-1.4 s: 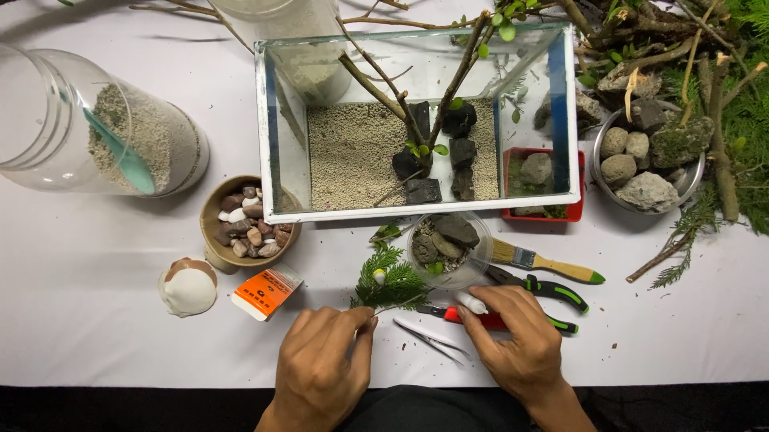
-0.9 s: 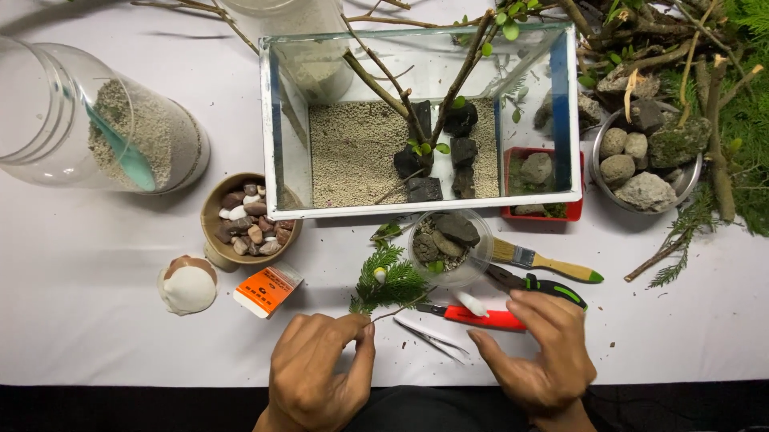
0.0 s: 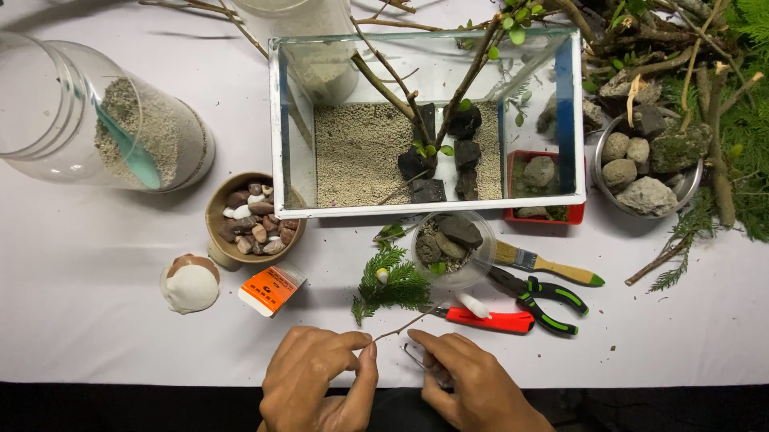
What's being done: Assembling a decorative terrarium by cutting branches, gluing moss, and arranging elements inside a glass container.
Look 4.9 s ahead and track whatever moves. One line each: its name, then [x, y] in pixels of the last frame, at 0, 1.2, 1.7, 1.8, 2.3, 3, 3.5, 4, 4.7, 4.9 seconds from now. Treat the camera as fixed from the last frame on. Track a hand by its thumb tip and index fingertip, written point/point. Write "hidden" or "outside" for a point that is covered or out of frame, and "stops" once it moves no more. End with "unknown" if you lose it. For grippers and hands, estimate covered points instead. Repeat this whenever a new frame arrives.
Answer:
metal tweezers: [425, 361] [640, 233] [575, 145] [544, 128] [509, 115] [507, 108] [503, 108] [496, 114] [491, 114] [489, 119]
left hand: [368, 334]/[359, 366] [455, 124]/[446, 129] [455, 122]/[449, 129] [446, 123]/[447, 129] [434, 127]/[433, 129] [425, 125]/[439, 133] [424, 128]/[438, 129] [425, 132]/[443, 128] [430, 134]/[445, 131] [432, 136]/[449, 129]
right hand: [428, 378]/[412, 338] [674, 261]/[714, 255] [584, 148]/[635, 171] [548, 139]/[594, 147] [528, 127]/[542, 117] [546, 113]/[534, 116] [545, 110]/[525, 112] [536, 119]/[521, 118] [543, 118]/[511, 116] [533, 122]/[508, 115]

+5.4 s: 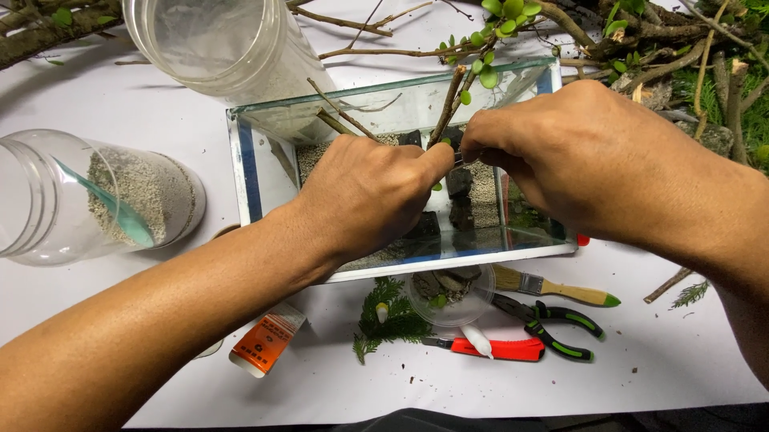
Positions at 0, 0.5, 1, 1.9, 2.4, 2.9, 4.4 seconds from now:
small white glue bottle: [477, 340] [477, 340] [477, 340] [477, 340] [477, 340] [477, 340] [331, 294]
left hand: [404, 172]/[421, 168] [402, 173]/[419, 168] [398, 173]/[412, 171] [401, 178]/[417, 171] [410, 181]/[403, 191] [462, 385]/[449, 370] [327, 309]/[339, 266]
right hand: [514, 166]/[495, 166] [522, 163]/[488, 159] [522, 150]/[489, 154] [526, 149]/[501, 158] [525, 153]/[502, 154] [516, 146]/[498, 150] [522, 152]/[506, 157]

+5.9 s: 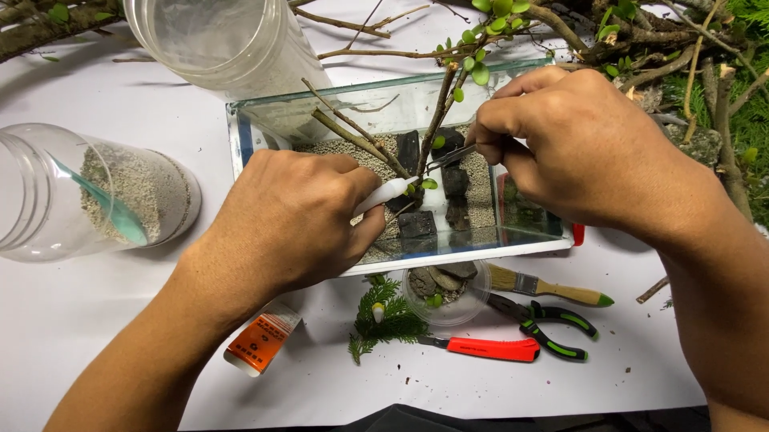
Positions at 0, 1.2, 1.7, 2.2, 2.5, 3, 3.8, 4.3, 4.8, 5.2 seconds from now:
small white glue bottle: [380, 196] [393, 188] [386, 173] [308, 96] [293, 90] [294, 83] [303, 74] [301, 157] [321, 171] [310, 145]
thin brown twig: [439, 164] [437, 164] [438, 163] [439, 161] [440, 160] [439, 160] [439, 152] [449, 170] [456, 182] [459, 179]
left hand: [378, 207]/[338, 206] [390, 199]/[350, 204] [385, 173]/[379, 163] [325, 111]/[302, 90] [307, 99]/[276, 74] [308, 91]/[283, 70] [323, 96]/[290, 72] [287, 179]/[325, 148] [302, 195]/[323, 174] [288, 157]/[297, 123]
right hand: [520, 148]/[501, 159] [520, 149]/[496, 157] [519, 145]/[496, 154] [518, 147]/[495, 153] [518, 145]/[494, 152] [525, 152]/[501, 158] [513, 142]/[508, 164] [491, 153]/[505, 190] [530, 182]/[522, 190] [522, 185]/[519, 189]

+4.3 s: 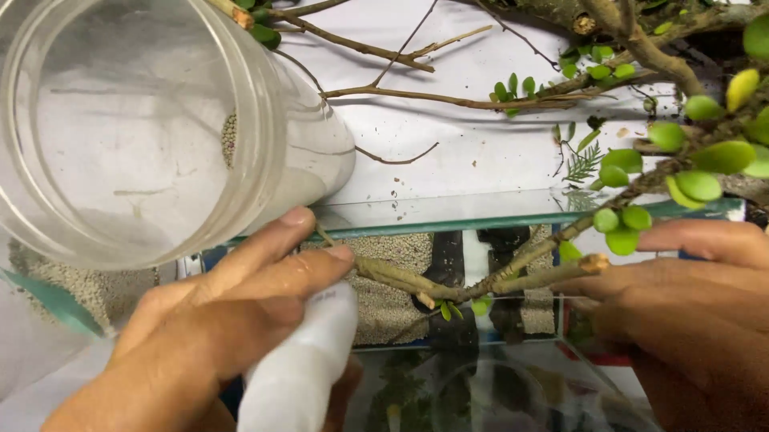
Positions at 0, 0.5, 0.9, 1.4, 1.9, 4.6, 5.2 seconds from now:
small white glue bottle: [300, 360] [335, 347] [318, 341] [326, 349] [327, 349] [333, 346] [335, 355]
thin brown twig: [509, 283] [506, 272] [509, 267] [506, 274] [501, 285] hidden hidden
left hand: [279, 348]/[339, 287] [302, 339]/[333, 309] [279, 336]/[298, 225] [290, 351]/[339, 305] [271, 315]/[351, 293] [339, 358]/[353, 282] [331, 368]/[347, 306]
right hand: [592, 302]/[607, 358] [617, 301]/[604, 307] [606, 301]/[596, 298] [619, 331]/[581, 325] [663, 259]/[581, 281] unknown

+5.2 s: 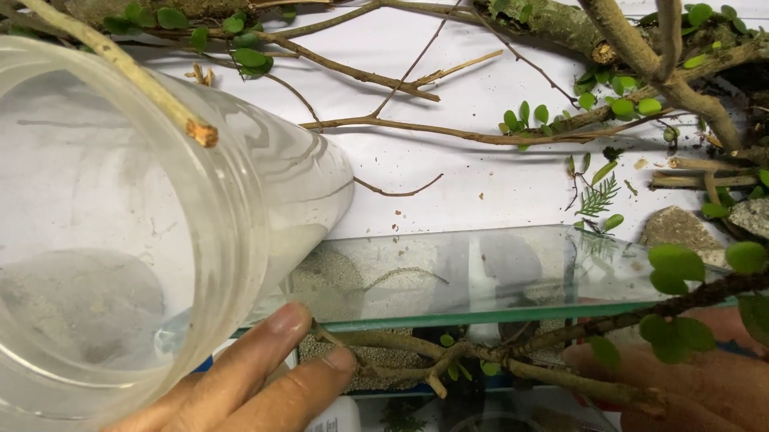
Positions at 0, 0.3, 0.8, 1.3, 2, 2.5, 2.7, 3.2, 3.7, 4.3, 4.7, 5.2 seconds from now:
small white glue bottle: [334, 418] [329, 416] outside [304, 380] [305, 367] [315, 389] [312, 391] [313, 391] [314, 393] [309, 402] stops
left hand: [329, 431]/[347, 360] [333, 420]/[351, 358] [270, 416]/[345, 378] outside outside outside outside/[379, 430] outside outside/[363, 422] outside/[353, 412] outside/[350, 414] outside/[333, 407]

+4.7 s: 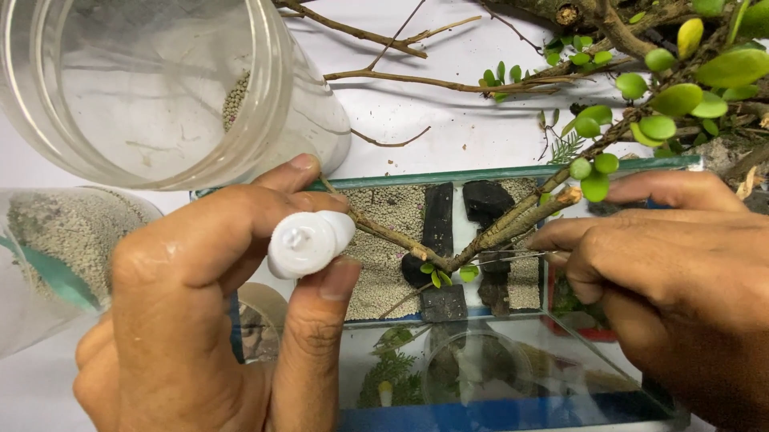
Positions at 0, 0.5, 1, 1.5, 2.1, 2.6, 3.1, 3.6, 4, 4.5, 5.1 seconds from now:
metal tweezers: [518, 254] [518, 253] [520, 251] [521, 256] [520, 256] [522, 254] [523, 255] [522, 256] [523, 257] [532, 257] [536, 261]
left hand: [314, 292]/[342, 255] [304, 284]/[328, 249] [311, 274]/[328, 240] [311, 272]/[323, 235] [302, 262]/[310, 226] [310, 254]/[309, 218] [317, 253]/[312, 217] [308, 245]/[298, 210] [297, 236]/[283, 207] [331, 244]/[307, 213] [349, 248]/[312, 215]
right hand: [619, 253]/[614, 302] [611, 260]/[611, 300] [614, 261]/[615, 301] [613, 261]/[616, 302] [618, 257]/[615, 302] [611, 245]/[617, 304] [610, 246]/[623, 308] [592, 244]/[622, 308] [605, 249]/[620, 307] [607, 256]/[610, 304] [595, 255]/[609, 306]

